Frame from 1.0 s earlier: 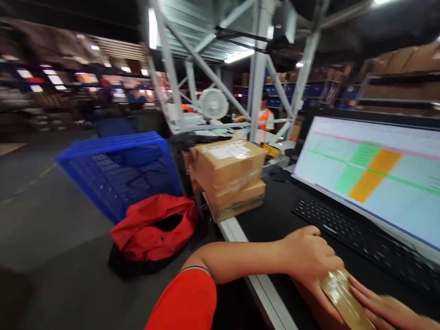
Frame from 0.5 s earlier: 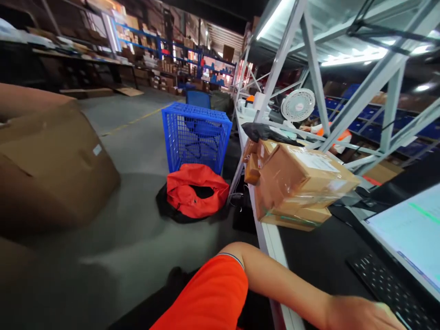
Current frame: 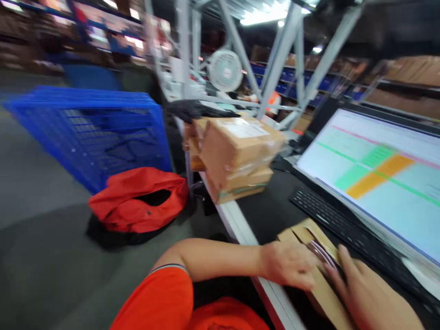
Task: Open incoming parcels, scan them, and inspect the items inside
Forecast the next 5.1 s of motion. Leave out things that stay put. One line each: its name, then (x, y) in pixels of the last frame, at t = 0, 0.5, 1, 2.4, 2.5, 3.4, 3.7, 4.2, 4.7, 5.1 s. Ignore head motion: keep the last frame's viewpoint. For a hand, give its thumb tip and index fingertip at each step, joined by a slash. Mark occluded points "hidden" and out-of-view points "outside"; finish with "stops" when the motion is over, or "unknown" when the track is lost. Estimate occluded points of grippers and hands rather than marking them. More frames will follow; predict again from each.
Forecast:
small cardboard box: (318, 268) (324, 272) (327, 270) (326, 262) (326, 260) (319, 254) (316, 256) (338, 277) (348, 290) (351, 272)
clear pouch with lilac trim: (323, 257) (331, 259) (334, 257) (324, 244) (326, 246) (314, 233) (314, 235) (351, 260) (370, 282) (391, 292)
left hand: (315, 283)/(312, 280) (320, 272)/(323, 273) (322, 274)/(323, 275) (300, 214)/(296, 221) (302, 222)/(304, 205) (314, 221)/(319, 222) (314, 219)/(320, 218) (341, 235)/(339, 230) (359, 254)/(349, 237) (340, 297)/(352, 250)
right hand: (328, 271)/(327, 253) (344, 252)/(342, 265) (349, 245)/(348, 264) (332, 223)/(333, 240) (335, 231)/(330, 226) (325, 235)/(320, 234) (316, 241)/(318, 239) (358, 271)/(358, 277) (383, 294)/(385, 304) (386, 306)/(382, 277)

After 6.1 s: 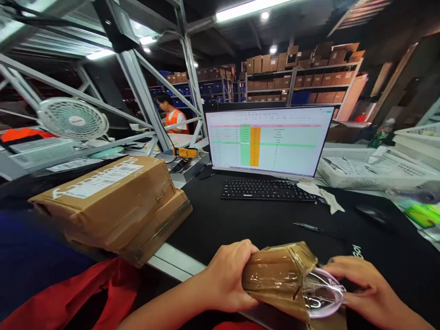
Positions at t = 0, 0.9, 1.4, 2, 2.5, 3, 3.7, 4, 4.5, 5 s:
small cardboard box: (280, 278) (248, 252) (247, 264) (230, 235) (213, 220) stops
clear pouch with lilac trim: (322, 292) (279, 256) (265, 278) (304, 219) (262, 230) (269, 211) (266, 212) (266, 212) (267, 220) (275, 219)
beige bra pads: hidden hidden hidden (303, 214) (262, 229) (267, 209) (264, 210) (264, 211) (266, 218) (274, 219)
left hand: (261, 298)/(256, 266) (238, 271)/(233, 248) (227, 287)/(223, 257) (204, 252)/(211, 244) (227, 253)/(215, 210) (262, 209)/(246, 191) (253, 205)/(241, 194) (254, 206)/(243, 195) (250, 208)/(243, 197) (259, 210)/(252, 195)
right hand: (327, 294)/(317, 277) (261, 277)/(271, 246) (252, 268)/(267, 270) (324, 228)/(325, 226) (293, 255)/(279, 255) (296, 237)/(294, 196) (291, 225)/(285, 217) (291, 220)/(282, 212) (284, 233)/(283, 229) (299, 216)/(298, 219)

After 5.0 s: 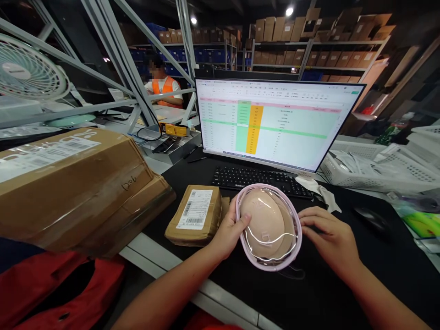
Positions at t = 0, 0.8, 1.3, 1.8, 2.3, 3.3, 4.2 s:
clear pouch with lilac trim: (268, 226) (289, 249) (281, 244) (282, 250) (275, 251) (274, 255) (274, 255)
beige bra pads: (267, 224) (285, 255) (277, 248) (284, 249) (305, 206) (278, 219) (298, 219)
left hand: (249, 212)/(243, 190) (267, 250)/(257, 210) (256, 244)/(248, 211) (267, 260)/(272, 236) (263, 234)/(257, 212) (254, 215)/(254, 207) (271, 245)/(255, 207)
right hand: (297, 224)/(296, 227) (310, 223)/(306, 223) (300, 241)/(285, 236) (285, 258)/(296, 263) (318, 214)/(315, 198) (305, 210)/(298, 201) (305, 211)/(300, 200)

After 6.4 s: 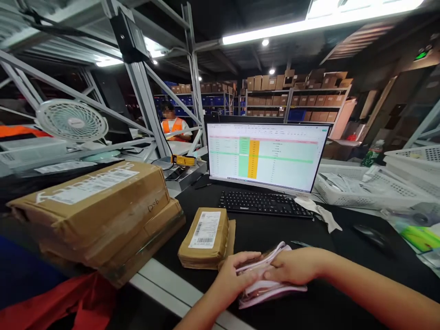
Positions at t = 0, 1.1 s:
clear pouch with lilac trim: (268, 278) (288, 295)
beige bra pads: (265, 286) (282, 297)
right hand: (269, 281)/(267, 281) (295, 294)/(299, 297)

